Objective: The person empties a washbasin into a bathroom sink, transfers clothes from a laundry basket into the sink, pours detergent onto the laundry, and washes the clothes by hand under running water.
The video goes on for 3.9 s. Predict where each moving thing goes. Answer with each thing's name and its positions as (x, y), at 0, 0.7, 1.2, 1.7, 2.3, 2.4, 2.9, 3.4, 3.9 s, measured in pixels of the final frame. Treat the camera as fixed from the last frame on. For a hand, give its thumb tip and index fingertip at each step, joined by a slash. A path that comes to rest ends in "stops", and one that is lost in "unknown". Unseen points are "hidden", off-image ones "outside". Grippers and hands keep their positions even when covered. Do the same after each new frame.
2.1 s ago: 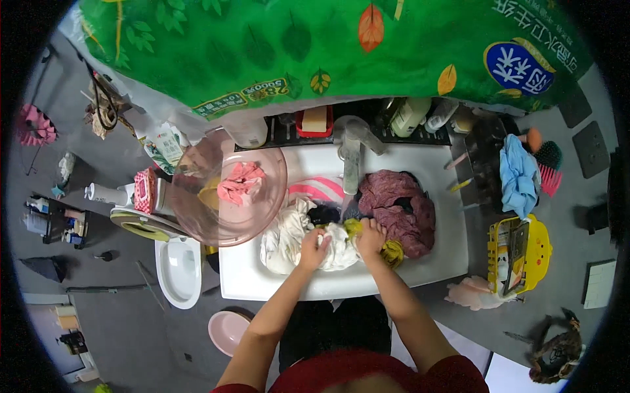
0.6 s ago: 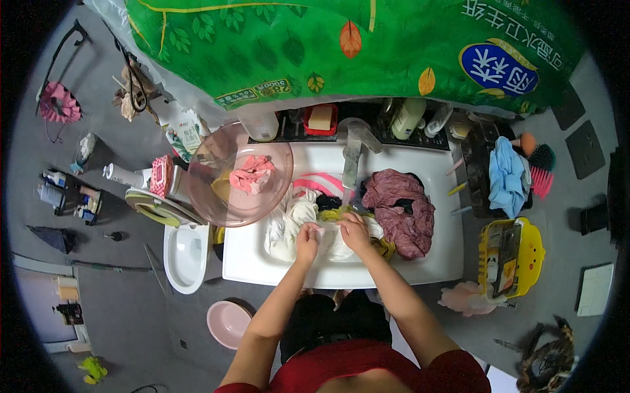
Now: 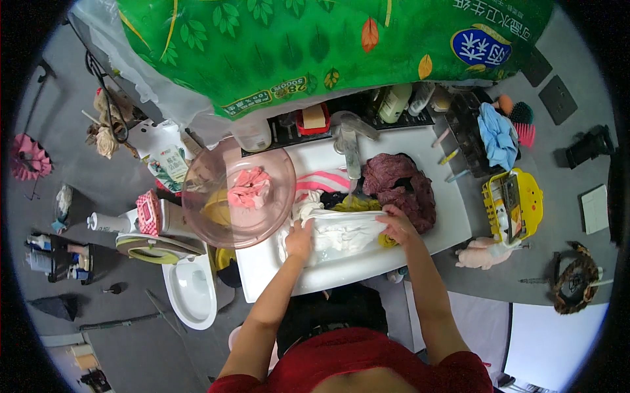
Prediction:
plain white garment: (345, 232) (344, 232) (357, 227) (357, 227) (361, 209) (364, 203) (349, 232) (351, 233) (349, 238)
left hand: (312, 236)/(313, 218) (330, 237)/(330, 224) (309, 236)/(316, 222) (316, 229)/(321, 217) (372, 202)/(370, 192) (371, 201)/(367, 191) (338, 236)/(335, 218) (338, 235)/(338, 222) (344, 236)/(341, 228)
right hand: (381, 218)/(382, 210) (357, 228)/(358, 217) (400, 214)/(394, 199) (393, 210)/(390, 209) (358, 239)/(369, 210) (345, 234)/(352, 208) (356, 229)/(354, 213) (354, 227)/(357, 215) (357, 221)/(357, 216)

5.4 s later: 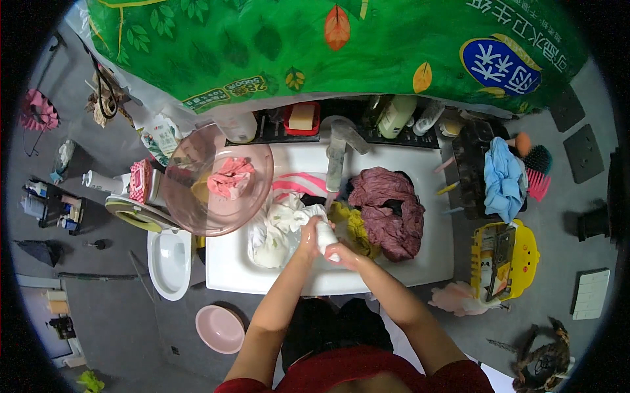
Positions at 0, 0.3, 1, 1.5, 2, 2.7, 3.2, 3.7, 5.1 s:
plain white garment: (322, 230) (325, 237) (324, 227) (324, 260) (303, 271) (300, 250) (225, 246) (200, 227) (204, 229)
translucent pink washbasin: (219, 179) (219, 179) (219, 179) (219, 179) (219, 179) (219, 179) (214, 193) (208, 206) (209, 206)
left hand: (318, 216)/(326, 218) (325, 217)/(328, 223) (331, 215)/(332, 224) (319, 239)/(322, 245) (317, 260)/(317, 256) (308, 257)/(296, 237) (209, 233)/(206, 224) (209, 224)/(193, 216) (306, 236)/(304, 230)
right hand: (324, 253)/(322, 249) (328, 257)/(322, 259) (327, 263)/(324, 259) (330, 230)/(311, 237) (311, 232)/(308, 235) (298, 222)/(299, 224) (257, 217)/(259, 209) (279, 226)/(280, 224) (350, 247)/(350, 235)

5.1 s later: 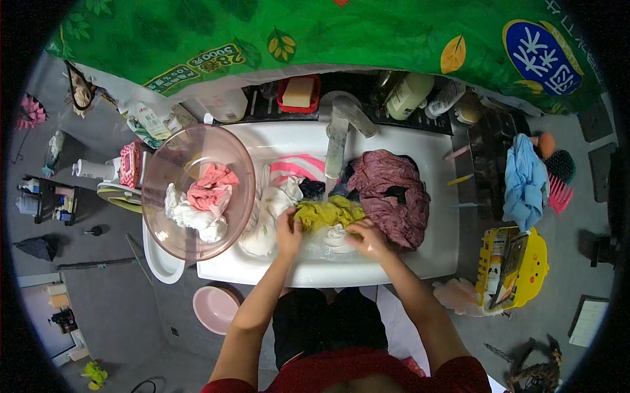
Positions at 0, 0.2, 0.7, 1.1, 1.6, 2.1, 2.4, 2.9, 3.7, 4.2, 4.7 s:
mustard yellow garment: (330, 212) (330, 212) (330, 212) (337, 223) (343, 209) (351, 214) (336, 213) (347, 214) (339, 222) stops
left hand: (306, 221)/(305, 215) (315, 236)/(318, 220) (332, 237)/(330, 231) (307, 234)/(308, 224) (317, 225)/(316, 215) (315, 213)/(313, 205) (317, 218)/(317, 205) (320, 218)/(322, 210) (320, 225)/(309, 203) (319, 217)/(309, 200) (326, 222)/(320, 213)
right hand: (353, 236)/(354, 223) (339, 250)/(342, 227) (342, 241)/(343, 225) (359, 196)/(358, 194) (342, 216)/(342, 209) (382, 209)/(380, 197) (343, 231)/(344, 212) (349, 221)/(346, 214) (368, 212)/(359, 206) (344, 214)/(351, 205) (349, 204)/(339, 206)

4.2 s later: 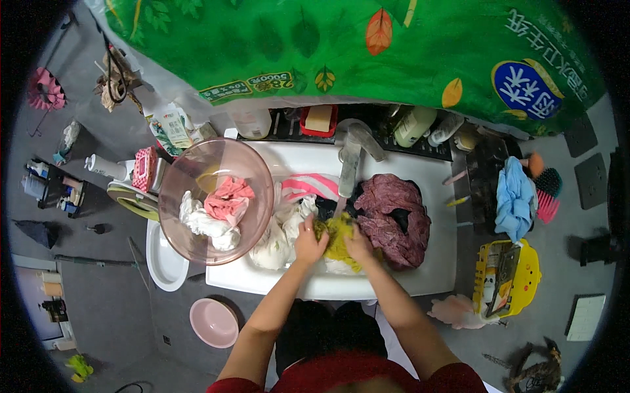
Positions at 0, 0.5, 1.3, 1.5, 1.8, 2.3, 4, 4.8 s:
mustard yellow garment: (338, 237) (341, 241) (345, 247) (334, 237) (337, 237) (327, 231) (332, 241) (331, 232)
left hand: (323, 234)/(314, 218) (328, 240)/(322, 232) (341, 231)/(336, 226) (328, 245)/(318, 229) (325, 234)/(321, 236) (308, 228)/(337, 223) (332, 247)/(325, 232) (319, 228)/(324, 224)
right hand: (346, 233)/(352, 224) (350, 224)/(340, 227) (360, 236)/(358, 242) (340, 237)/(349, 244) (345, 240)/(351, 237) (337, 241)/(354, 220) (370, 192)/(381, 161) (341, 232)/(336, 210)

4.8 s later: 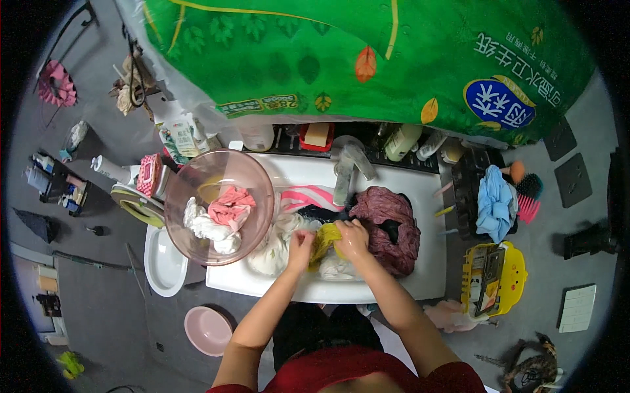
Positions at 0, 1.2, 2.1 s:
left hand: (315, 235)/(320, 232) (330, 230)/(337, 236) (334, 235)/(336, 238)
right hand: (335, 239)/(331, 219) (337, 256)/(328, 256) (321, 260)/(321, 258)

